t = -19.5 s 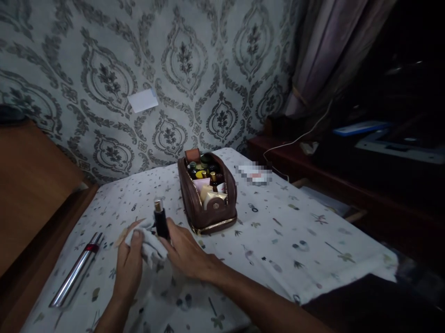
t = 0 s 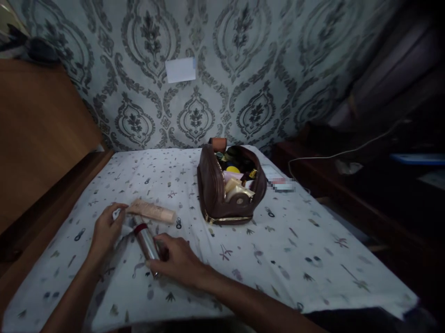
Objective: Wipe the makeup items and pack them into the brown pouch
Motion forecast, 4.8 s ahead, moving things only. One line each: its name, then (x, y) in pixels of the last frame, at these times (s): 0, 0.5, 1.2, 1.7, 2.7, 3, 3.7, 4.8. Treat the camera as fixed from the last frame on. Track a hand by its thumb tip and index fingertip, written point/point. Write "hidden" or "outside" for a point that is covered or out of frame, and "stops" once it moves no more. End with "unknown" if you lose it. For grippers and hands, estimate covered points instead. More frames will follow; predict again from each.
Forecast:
white wiping cloth: (134, 219) (132, 221) (134, 227) (158, 195) (213, 165) (225, 158) (223, 150) hidden
silver bottle with red band: (146, 242) (158, 246) (158, 246) (158, 246) hidden hidden hidden hidden
peach cosmetic tube: (153, 212) (153, 211) (157, 211) (170, 198) (247, 150) (239, 156) (230, 165) (223, 165)
right hand: (145, 266)/(150, 247) (161, 228)/(162, 218) (163, 218)/(167, 228) (174, 214)/(174, 217) (249, 142)/(251, 125) (239, 148)/(238, 133) (231, 157)/(231, 155) (237, 165)/(235, 170)

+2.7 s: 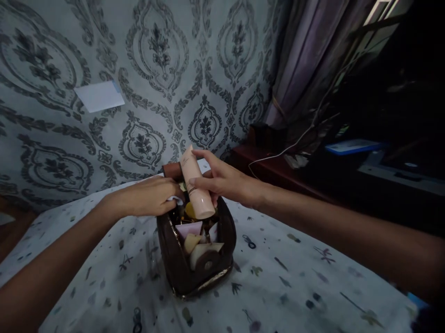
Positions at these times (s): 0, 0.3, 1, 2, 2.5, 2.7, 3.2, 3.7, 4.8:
white wiping cloth: (155, 221) (172, 202) (165, 194) hidden hidden hidden hidden hidden hidden
peach cosmetic tube: (196, 183) (189, 190) (182, 201) (176, 204) (177, 205) (177, 207) (177, 211) (177, 199) (181, 187)
right hand: (189, 182)/(190, 153) (182, 188)/(181, 164) (179, 197)/(181, 191) (189, 207)/(191, 210) (188, 205)/(191, 213) (190, 182)/(187, 191) (190, 222)/(172, 215) (185, 209)/(179, 210) (181, 161)/(182, 159)

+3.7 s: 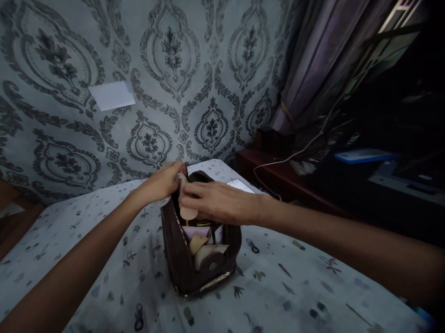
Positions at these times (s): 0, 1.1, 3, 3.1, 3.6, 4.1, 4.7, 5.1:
peach cosmetic tube: (186, 199) (189, 188) hidden (184, 210) (184, 208) stops
left hand: (176, 180)/(187, 174) (168, 191)/(179, 197) (175, 189)/(180, 198) (176, 190)/(181, 198) (159, 195)/(164, 189) (169, 208)/(167, 193) (168, 211)/(167, 194) (164, 212)/(167, 196)
right hand: (193, 210)/(187, 210) (189, 162)/(190, 160) unknown

